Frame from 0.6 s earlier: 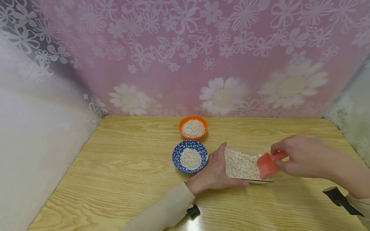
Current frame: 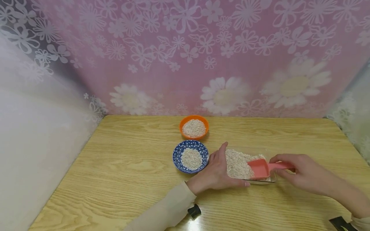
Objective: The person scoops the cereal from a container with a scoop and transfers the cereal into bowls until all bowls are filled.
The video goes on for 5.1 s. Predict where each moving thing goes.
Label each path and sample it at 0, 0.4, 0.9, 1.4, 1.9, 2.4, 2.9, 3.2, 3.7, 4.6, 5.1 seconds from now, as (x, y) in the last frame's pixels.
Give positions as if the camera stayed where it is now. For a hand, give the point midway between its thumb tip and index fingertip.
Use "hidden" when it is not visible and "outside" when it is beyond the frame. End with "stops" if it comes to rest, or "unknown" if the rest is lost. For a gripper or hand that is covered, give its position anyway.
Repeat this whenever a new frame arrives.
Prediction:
pink plastic scoop: (264, 168) (253, 167) (252, 168) (258, 165) (265, 156) (267, 151) (263, 147) (256, 145) (240, 143) (209, 150) (204, 152)
left hand: (241, 160) (241, 161) (241, 161) (241, 161) (240, 159) (228, 148) (191, 146) (191, 153) (192, 155) stops
right hand: (272, 167) (261, 169) (260, 169) (268, 166) (277, 158) (279, 155) (276, 150) (269, 148) (254, 145) (219, 151) (214, 152)

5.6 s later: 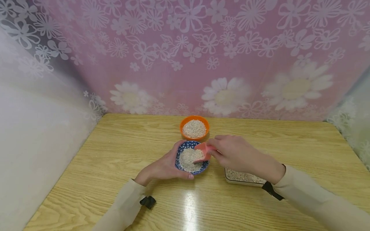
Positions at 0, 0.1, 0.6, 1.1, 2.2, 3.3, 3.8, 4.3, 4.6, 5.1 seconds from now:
pink plastic scoop: (204, 152) (200, 155) (207, 152) (213, 148) (258, 155) (269, 157) (270, 158) (262, 158) (256, 161) (249, 164)
left hand: (194, 157) (194, 157) (194, 157) (194, 155) (219, 157) (245, 160) stops
right hand: (213, 152) (210, 154) (219, 153) (225, 148) (271, 158) (282, 157) (279, 157) (270, 156) (268, 161) (260, 166)

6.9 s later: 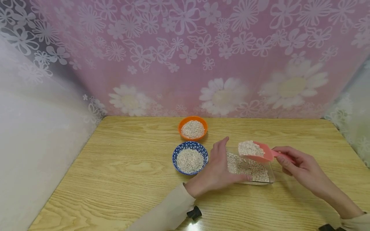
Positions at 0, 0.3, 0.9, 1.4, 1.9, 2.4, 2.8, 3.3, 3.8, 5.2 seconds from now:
pink plastic scoop: (263, 153) (258, 150) (240, 146) (227, 147) (219, 148) (212, 150) (209, 149) (204, 148) (201, 151) (213, 146)
left hand: (243, 154) (235, 149) (204, 150) (194, 148) (190, 150) (192, 155) stops
right hand: (276, 155) (272, 152) (253, 148) (239, 147) (231, 149) (223, 150) (219, 148) (213, 148) (210, 149) (226, 148)

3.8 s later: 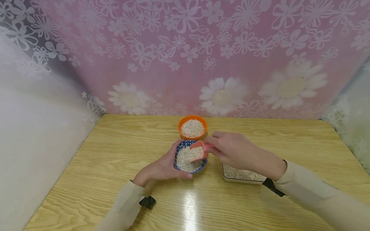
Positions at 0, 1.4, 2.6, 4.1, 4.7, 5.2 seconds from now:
pink plastic scoop: (201, 151) (213, 147) (260, 153) (264, 163) (252, 169) (243, 164)
left hand: (191, 155) (191, 154) (217, 153) (239, 160) stops
right hand: (210, 149) (226, 149) (273, 155) (269, 158) (260, 166) (254, 165)

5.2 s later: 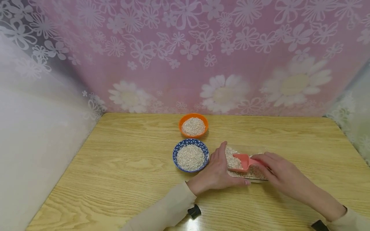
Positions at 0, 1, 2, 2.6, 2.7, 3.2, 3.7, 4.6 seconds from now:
pink plastic scoop: (245, 162) (257, 158) (244, 143) (218, 144) (214, 145) (206, 148) (205, 145) (203, 145)
left hand: (240, 159) (240, 159) (200, 149) (192, 155) stops
right hand: (256, 163) (272, 158) (260, 146) (230, 144) (226, 145) (217, 147) (216, 146) (216, 150)

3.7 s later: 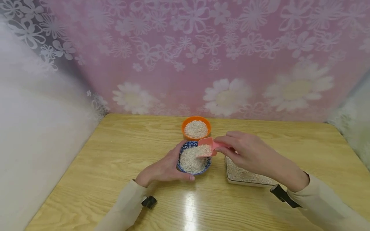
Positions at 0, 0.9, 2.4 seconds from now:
pink plastic scoop: (209, 148) (207, 147) (261, 165)
left hand: (195, 157) (194, 158) (186, 161)
right hand: (220, 148) (220, 152) (277, 165)

